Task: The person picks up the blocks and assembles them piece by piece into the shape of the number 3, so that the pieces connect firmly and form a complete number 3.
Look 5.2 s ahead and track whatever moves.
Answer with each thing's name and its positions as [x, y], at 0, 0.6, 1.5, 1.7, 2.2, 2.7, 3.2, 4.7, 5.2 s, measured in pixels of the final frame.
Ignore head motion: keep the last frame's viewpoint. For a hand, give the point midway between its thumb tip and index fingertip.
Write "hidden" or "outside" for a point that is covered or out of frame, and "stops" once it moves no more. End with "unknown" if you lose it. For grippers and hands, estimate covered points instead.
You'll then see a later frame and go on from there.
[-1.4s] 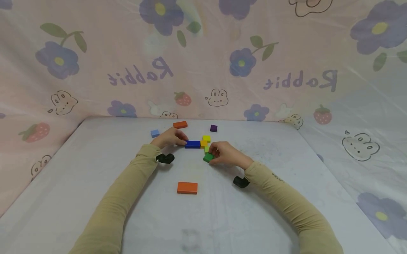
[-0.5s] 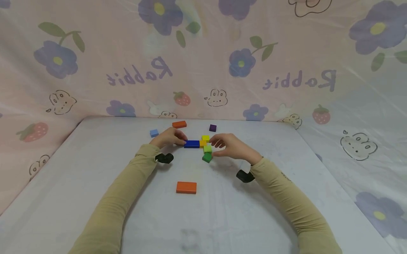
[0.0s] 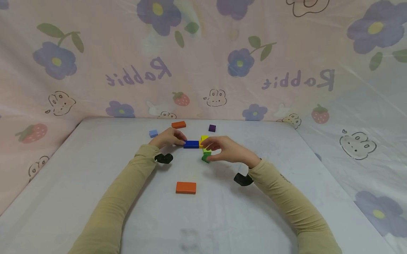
orange rectangular block: [186, 188] [186, 188] [186, 188] [186, 188] [186, 187] [187, 187] [188, 177] [196, 163] [195, 164]
right hand: [205, 154] [194, 168] [185, 185] [185, 187] [186, 189] [187, 189] [189, 180] [197, 164] [197, 165]

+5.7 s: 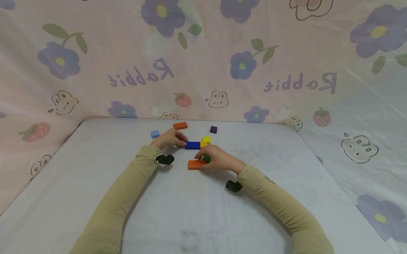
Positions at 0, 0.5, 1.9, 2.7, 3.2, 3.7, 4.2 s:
left hand: [188, 143] [188, 143] [188, 143] [172, 139] [155, 155] [150, 165] [149, 168]

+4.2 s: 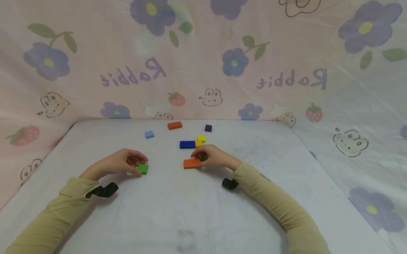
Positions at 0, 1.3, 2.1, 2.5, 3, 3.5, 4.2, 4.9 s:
green square block: [142, 169] [157, 164] [172, 163] [172, 163] [177, 163] stops
left hand: [144, 168] [159, 165] [174, 164] [174, 164] [179, 164] [181, 165] [180, 164] [178, 159]

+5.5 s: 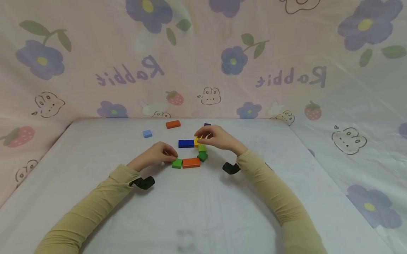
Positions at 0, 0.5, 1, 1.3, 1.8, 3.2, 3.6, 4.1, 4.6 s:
purple square block: [207, 126] [207, 126] [207, 126] [207, 126] [206, 126] [200, 127] [198, 130] stops
right hand: [198, 140] [207, 121] [212, 120] [212, 120] [209, 124] [202, 125] [200, 128] stops

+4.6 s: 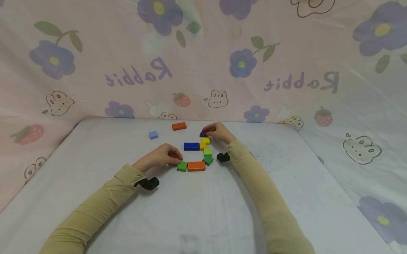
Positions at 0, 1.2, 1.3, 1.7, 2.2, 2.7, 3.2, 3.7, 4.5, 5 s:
left hand: [182, 162] [182, 162] [182, 162] [182, 162] [182, 162] [183, 162] [183, 161] [181, 149] [174, 124] [176, 124]

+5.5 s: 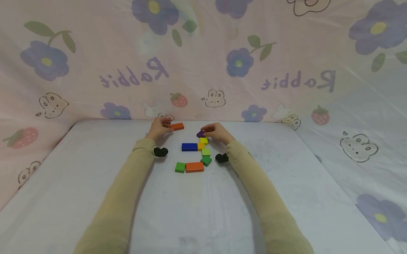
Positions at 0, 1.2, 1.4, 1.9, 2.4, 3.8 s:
orange rectangular block: [177, 127] [183, 129] [186, 130] [189, 131] stops
left hand: [173, 125] [180, 128] [183, 129] [186, 131] stops

